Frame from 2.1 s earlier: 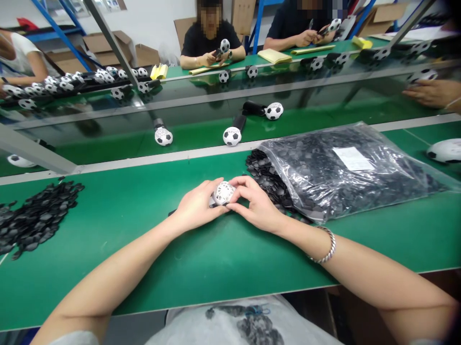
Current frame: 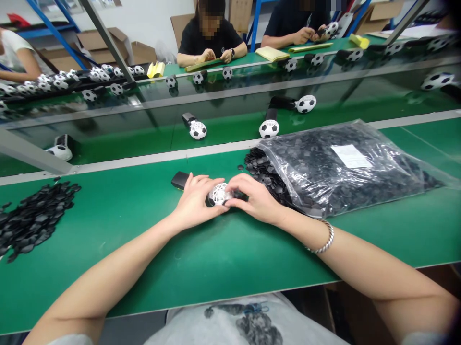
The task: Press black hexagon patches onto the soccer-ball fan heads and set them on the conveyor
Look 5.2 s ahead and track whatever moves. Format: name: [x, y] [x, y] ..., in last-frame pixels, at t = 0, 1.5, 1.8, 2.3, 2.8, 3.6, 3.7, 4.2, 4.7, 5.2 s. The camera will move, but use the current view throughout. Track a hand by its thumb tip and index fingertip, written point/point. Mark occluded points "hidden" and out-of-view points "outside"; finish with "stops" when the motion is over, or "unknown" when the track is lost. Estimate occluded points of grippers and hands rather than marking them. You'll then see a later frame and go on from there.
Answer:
soccer-ball handheld fan: [219, 195] [216, 200] [216, 199] [217, 198] [217, 196] [208, 197] [209, 196] [211, 198] [214, 198] [201, 133]
left hand: [228, 209]/[225, 182] [218, 214]/[226, 190] [227, 215]/[228, 193] [225, 213]/[227, 191] [227, 210]/[223, 191] [213, 211]/[214, 187] [216, 209]/[215, 188] [213, 210]/[219, 190] [216, 209]/[221, 194] [194, 130]/[185, 118]
right hand: [227, 202]/[225, 194] [233, 202]/[225, 208] [229, 205]/[221, 206] [222, 208]/[226, 190] [223, 204]/[225, 194] [239, 203]/[239, 206] [236, 203]/[233, 202] [222, 206]/[217, 207] [220, 204]/[225, 203] [236, 193]/[234, 182]

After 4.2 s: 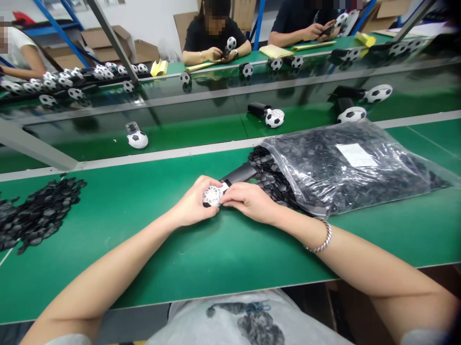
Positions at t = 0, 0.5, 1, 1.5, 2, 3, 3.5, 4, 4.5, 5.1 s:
soccer-ball handheld fan: [213, 196] [216, 196] [204, 131] stops
soccer-ball handheld fan: [137, 138] [137, 138] [137, 138] [158, 118] [230, 163] [227, 184] [230, 185] [234, 191] [230, 192] [225, 190]
left hand: [216, 206]/[222, 188] [219, 206]/[224, 191] [198, 128]/[188, 115] [163, 126]/[143, 115] [232, 170]/[226, 164] [232, 200]/[225, 173] [234, 196]/[228, 176] [221, 201]/[231, 178] [212, 197]/[231, 176] [233, 207]/[229, 177]
right hand: [225, 203]/[220, 204] [223, 201]/[228, 200] [239, 190]/[237, 180] [240, 196]/[239, 192] [243, 193]/[243, 194] [234, 194]/[228, 195] [233, 193]/[229, 178] [251, 201]/[252, 204] [242, 198]/[238, 202] [231, 200]/[235, 197]

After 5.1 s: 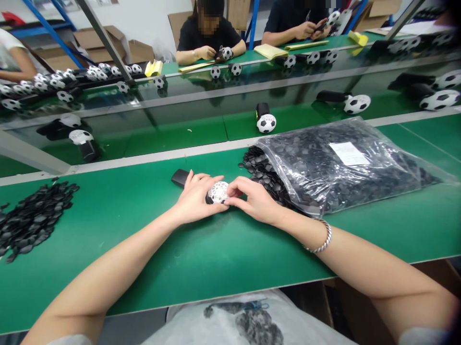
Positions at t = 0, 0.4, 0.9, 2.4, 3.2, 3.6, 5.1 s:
small black patch: hidden hidden hidden hidden [247, 179] [229, 191] [217, 207]
left hand: [228, 208]/[224, 179] [228, 207]/[224, 179] [230, 210]/[224, 179] [224, 215]/[229, 186] [212, 213]/[220, 187] [211, 212]/[221, 189] [224, 216]/[220, 184]
right hand: [226, 202]/[230, 199] [227, 204]/[228, 204] [227, 203]/[223, 205] [236, 172]/[236, 170] [246, 177]/[248, 175] [231, 192]/[227, 189] [223, 208]/[220, 207]

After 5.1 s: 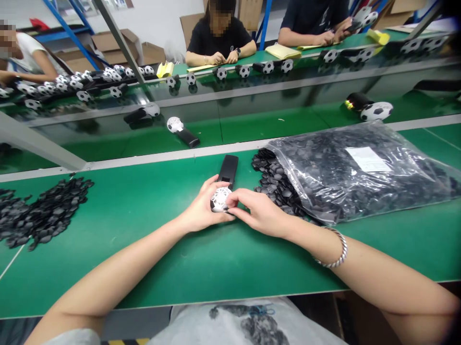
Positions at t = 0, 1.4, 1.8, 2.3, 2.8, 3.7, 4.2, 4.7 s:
soccer-ball handheld fan: [221, 198] [220, 197] [220, 197] [221, 197] [204, 176] [215, 111] stops
soccer-ball handheld fan: [151, 110] [151, 110] [151, 110] [151, 110] [151, 110] [199, 98] [184, 127] [190, 186]
left hand: [233, 219]/[229, 186] [224, 213]/[229, 187] [221, 214]/[230, 187] [230, 209]/[230, 189] [210, 163]/[215, 167] [186, 110]/[182, 107] [179, 150]/[168, 148] [197, 210]/[187, 178]
right hand: [232, 210]/[229, 209] [262, 186]/[258, 183] [239, 201]/[237, 202] [232, 204]/[232, 204] [236, 191]/[229, 164] [244, 183]/[236, 171] unknown

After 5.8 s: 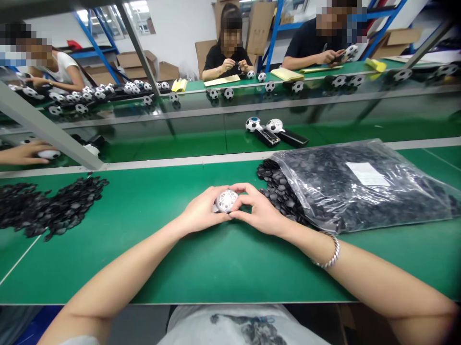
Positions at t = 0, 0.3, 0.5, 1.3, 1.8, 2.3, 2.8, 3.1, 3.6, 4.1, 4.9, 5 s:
left hand: [232, 218]/[231, 189] [232, 216]/[232, 190] [232, 216]/[231, 191] [210, 201]/[231, 188] [212, 203]/[231, 188] [235, 214]/[230, 188] [232, 213]/[231, 189] [232, 214]/[231, 190] [229, 220]/[237, 195] [223, 220]/[238, 199] [231, 221]/[239, 199] [232, 221]/[238, 199]
right hand: [233, 214]/[236, 213] [232, 214]/[237, 203] [235, 209]/[238, 198] [251, 201]/[243, 204] [245, 205]/[237, 204] [235, 207]/[235, 207] [233, 209]/[237, 202] [235, 207]/[237, 199] [253, 198]/[248, 200] [242, 210]/[237, 210] stops

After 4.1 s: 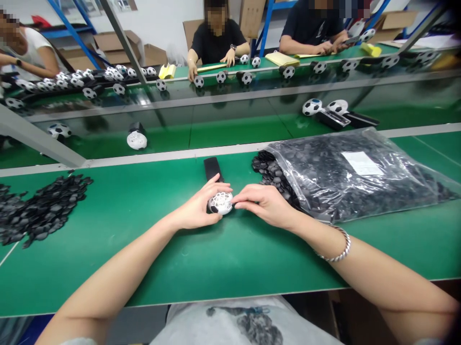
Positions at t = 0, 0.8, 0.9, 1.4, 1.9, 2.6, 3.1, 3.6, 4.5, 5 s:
soccer-ball handheld fan: [221, 202] [222, 202] [222, 202] [221, 201] [222, 203] [215, 198] [218, 198] [219, 195] [233, 136] [233, 136]
soccer-ball handheld fan: [137, 139] [137, 139] [137, 139] [137, 139] [137, 139] [137, 139] [137, 139] [137, 139] [215, 132] [186, 168]
left hand: [218, 216]/[232, 193] [226, 217]/[233, 193] [227, 217]/[233, 193] [230, 212]/[233, 196] [231, 216]/[234, 198] [220, 210]/[225, 191] [228, 209]/[229, 192] [230, 201]/[230, 188] [209, 131]/[215, 124] [184, 167]/[198, 149]
right hand: [237, 205]/[232, 205] [237, 203]/[233, 203] [236, 204]/[233, 205] [228, 207]/[234, 204] [237, 215]/[242, 207] [240, 200]/[236, 202] [229, 204]/[228, 205] [231, 198]/[232, 196] [279, 139]/[280, 131] [274, 126]/[275, 126]

